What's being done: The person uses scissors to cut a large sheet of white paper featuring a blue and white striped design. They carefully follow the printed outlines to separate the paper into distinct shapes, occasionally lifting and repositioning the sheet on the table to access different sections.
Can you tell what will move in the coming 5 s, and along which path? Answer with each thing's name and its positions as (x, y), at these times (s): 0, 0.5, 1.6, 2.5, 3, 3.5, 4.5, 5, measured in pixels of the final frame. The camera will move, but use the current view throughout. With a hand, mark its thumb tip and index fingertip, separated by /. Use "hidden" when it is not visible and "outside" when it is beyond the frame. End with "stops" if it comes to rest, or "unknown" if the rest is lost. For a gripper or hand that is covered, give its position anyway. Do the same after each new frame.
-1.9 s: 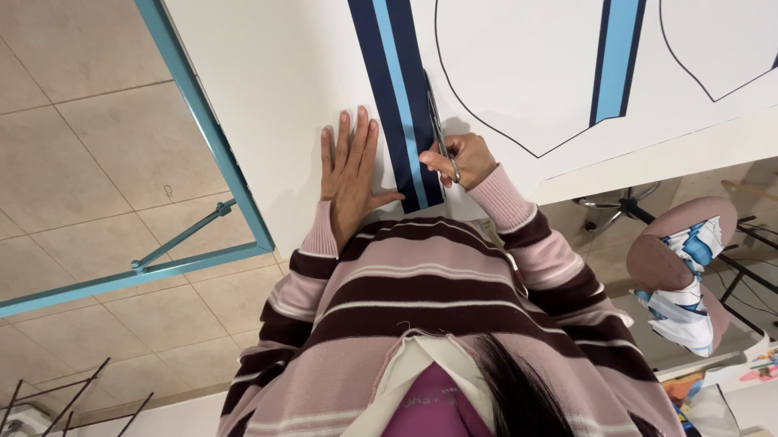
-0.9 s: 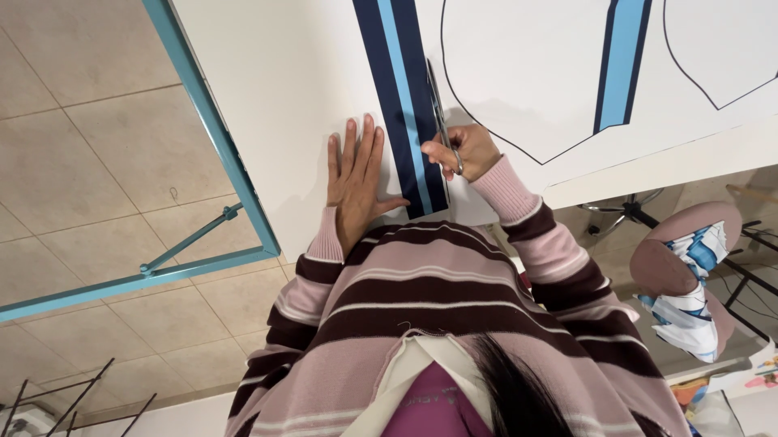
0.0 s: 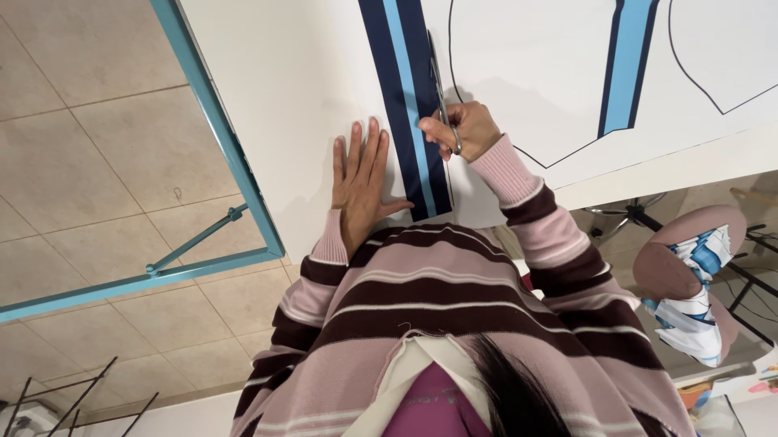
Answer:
metal scissors: (442, 109) (443, 101) (441, 78) (424, 63) (416, 41) (409, 23) outside outside
left hand: (410, 210)/(382, 132) (408, 209)/(383, 132) (411, 211)/(383, 133) (371, 40)/outside outside outside outside outside
right hand: (422, 124)/(435, 141) (421, 116)/(435, 134) (416, 93)/(438, 115) (404, 75)/(419, 98) (395, 62)/(413, 81) (388, 48)/(403, 65) (385, 15)/(403, 41) outside/(404, 24)

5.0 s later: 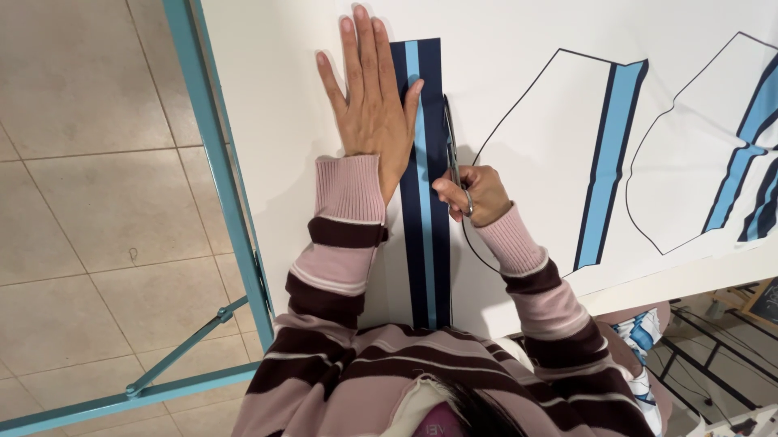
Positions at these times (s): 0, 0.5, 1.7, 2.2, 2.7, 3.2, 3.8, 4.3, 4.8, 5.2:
metal scissors: (453, 165) (456, 145) (463, 110) (466, 105) (465, 87) (465, 57) (467, 32) (525, 65) (550, 205) outside
large white sheet with printed outlines and blue stripes: (620, 168) (620, 168) (620, 168) (620, 168) (620, 168) (620, 168) (620, 168) (620, 168) (677, 180) (711, 182)
left hand: (422, 75)/(375, 23) (416, 74)/(375, 25) (419, 70)/(379, 16) (424, 68)/(384, 15) (423, 73)/(384, 15) (422, 70)/(383, 12) (424, 65)/(384, 8) (427, 67)/(390, 9) (400, 46)/(365, 3) (370, 251)/(327, 218)
right hand: (434, 182)/(447, 199) (435, 162)/(445, 182) (444, 126)/(451, 154) (446, 120)/(457, 149) (445, 103)/(457, 133) (444, 70)/(449, 106) (446, 43)/(450, 84) (483, 80)/(490, 100) (551, 194)/(551, 195) outside

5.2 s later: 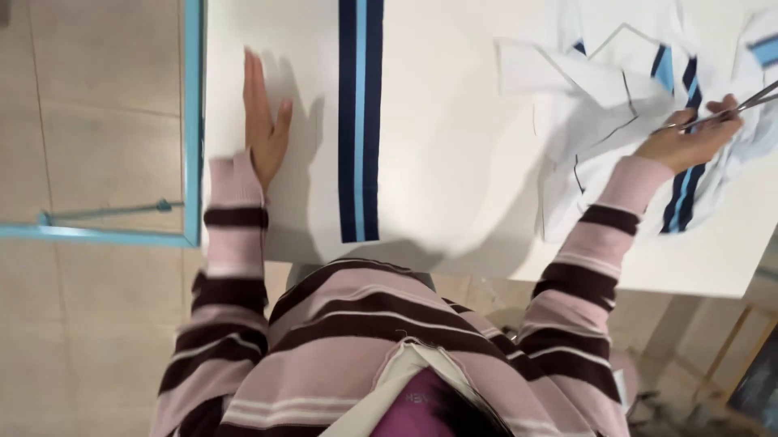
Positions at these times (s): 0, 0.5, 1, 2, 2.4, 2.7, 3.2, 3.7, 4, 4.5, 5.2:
metal scissors: (727, 114) outside (421, 140) (475, 146) (519, 163) (392, 197) (307, 205) (296, 185) (296, 184) (299, 183) (300, 178)
navy and light blue striped strip: (360, 109) (360, 49) (338, 114) (363, 122) (403, 142) (423, 166) (418, 156) (416, 154) (413, 152) stops
large white sheet with printed outlines and blue stripes: (644, 121) (662, 68) stops
left hand: (289, 103)/(253, 56) (342, 186)/(343, 166) (247, 115)/(221, 99) (275, 116)/(244, 87) (256, 126)/(218, 96) (280, 140)/(272, 134) (277, 149)/(275, 155) (273, 143)/(272, 153) (272, 142)/(270, 152) (275, 146)/(273, 157) (275, 147)/(274, 159)
right hand: (734, 107)/(722, 94) outside (421, 159)/(427, 139) (473, 166)/(484, 135) (513, 173)/(526, 150) (380, 213)/(386, 204) (294, 224)/(301, 232) (278, 196)/(282, 212) (274, 197)/(280, 211) (279, 196)/(286, 214) (280, 191)/(287, 207)

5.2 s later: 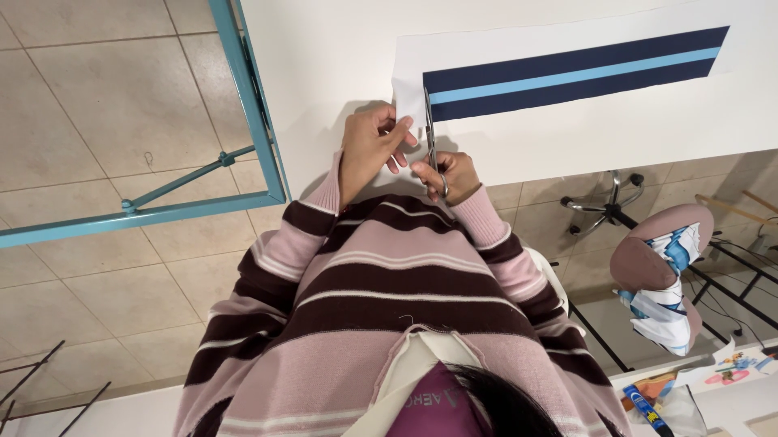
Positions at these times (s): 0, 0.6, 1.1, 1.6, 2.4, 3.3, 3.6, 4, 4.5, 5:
metal scissors: (432, 141) (436, 124) (442, 103) (444, 97) (471, 106) outside outside (572, 47) (480, 125) (423, 138)
navy and light blue striped strip: (577, 74) (584, 75) (593, 74) (596, 73) (603, 63) (467, 27) (455, 8) outside outside outside
small white offcut: (410, 87) (415, 85) (422, 83) (422, 78) (444, 146) (350, 100) hidden hidden hidden hidden
small white angular offcut: hidden hidden hidden hidden hidden hidden hidden hidden (323, 69) (369, 62)
left hand: (410, 119)/(408, 133) (413, 120)/(410, 132) (418, 119)/(414, 134) (422, 123)/(414, 138) (450, 153)/(446, 146) (379, 127)/(361, 87) (485, 180)/(497, 137) (326, 54)/(302, 4) (333, 92)/(315, 83) (396, 97)/(393, 101)
right hand: (415, 164)/(422, 178) (416, 143)/(426, 161) (424, 123)/(429, 143) (423, 119)/(434, 138) (440, 131)/(453, 133) outside outside (540, 68)/(575, 34) (466, 136)/(464, 135) (415, 161)/(417, 169)

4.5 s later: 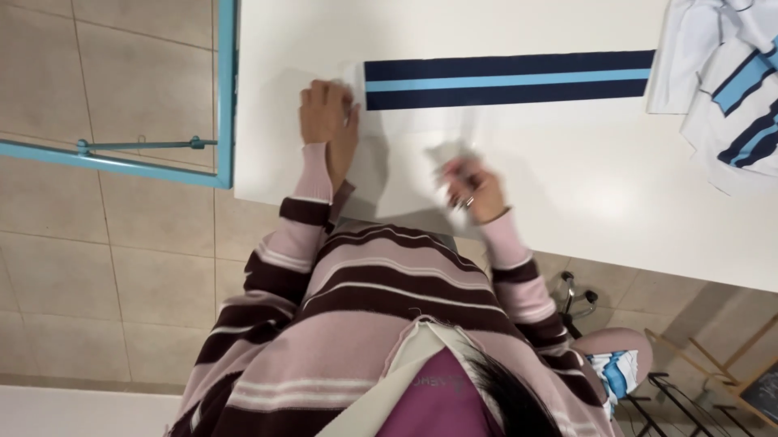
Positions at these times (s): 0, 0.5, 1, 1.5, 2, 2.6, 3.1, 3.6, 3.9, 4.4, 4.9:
metal scissors: (464, 172) (414, 173) (415, 172) (419, 152) (422, 148) (426, 138) (429, 127) (432, 122) (433, 118) (443, 127) (566, 194)
navy and light blue striped strip: (511, 80) (545, 79) (542, 75) (539, 72) (537, 65) (529, 58) (529, 62) (524, 58) (522, 57) (507, 56) (507, 56)
small white angular offcut: (353, 87) (391, 95) (397, 97) (397, 99) (402, 100) (405, 105) (412, 109) (415, 108) (417, 110) (418, 167) (519, 179)
left hand: (354, 109)/(343, 96) (405, 127)/(400, 132) (405, 129)/(402, 137) (406, 130)/(382, 143) (406, 127)/(403, 136) (407, 129)/(403, 141) (410, 134)/(396, 146) (410, 136)/(402, 147) (410, 137)/(405, 147) (416, 164)/(412, 171) (465, 185)/(487, 153)
right hand: (452, 178)/(449, 177) (403, 189)/(401, 198) (396, 188)/(405, 199) (401, 167)/(407, 186) (405, 166)/(415, 187) (409, 157)/(415, 173) (410, 146)/(413, 162) (415, 141)/(422, 160) (416, 135)/(421, 153) (422, 147)/(425, 150) (533, 187)/(551, 187)

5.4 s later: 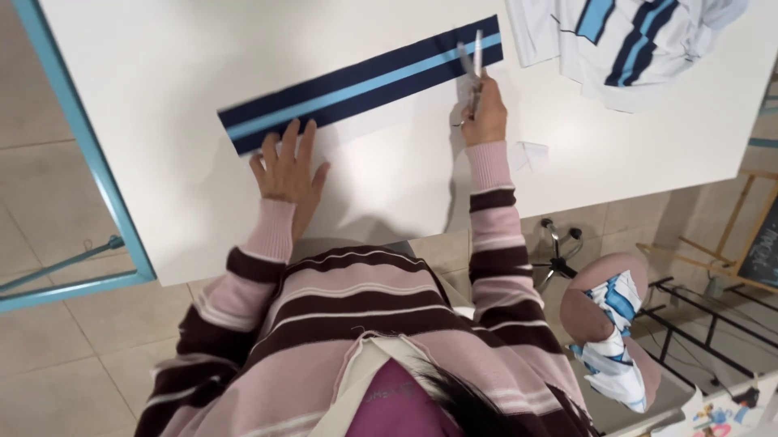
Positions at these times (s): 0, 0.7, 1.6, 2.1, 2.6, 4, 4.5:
metal scissors: (474, 83) (413, 193) (385, 227) (374, 217) (377, 218) (379, 209) (382, 208)
navy and light blue striped strip: (365, 85) (329, 109) (295, 158) (282, 164) (261, 165) (227, 166) (215, 168)
left hand: (324, 169)/(308, 127) (276, 69)/(261, 32) (346, 206)/(347, 210) (343, 201)/(347, 209) (343, 198)/(349, 204) (349, 201)/(352, 210) (352, 204)/(345, 219)
right hand: (476, 103)/(479, 75) (396, 208)/(404, 195) (384, 251)/(385, 250) (369, 242)/(376, 242) (368, 242)/(381, 240) (371, 232)/(384, 236) (374, 232)/(389, 235)

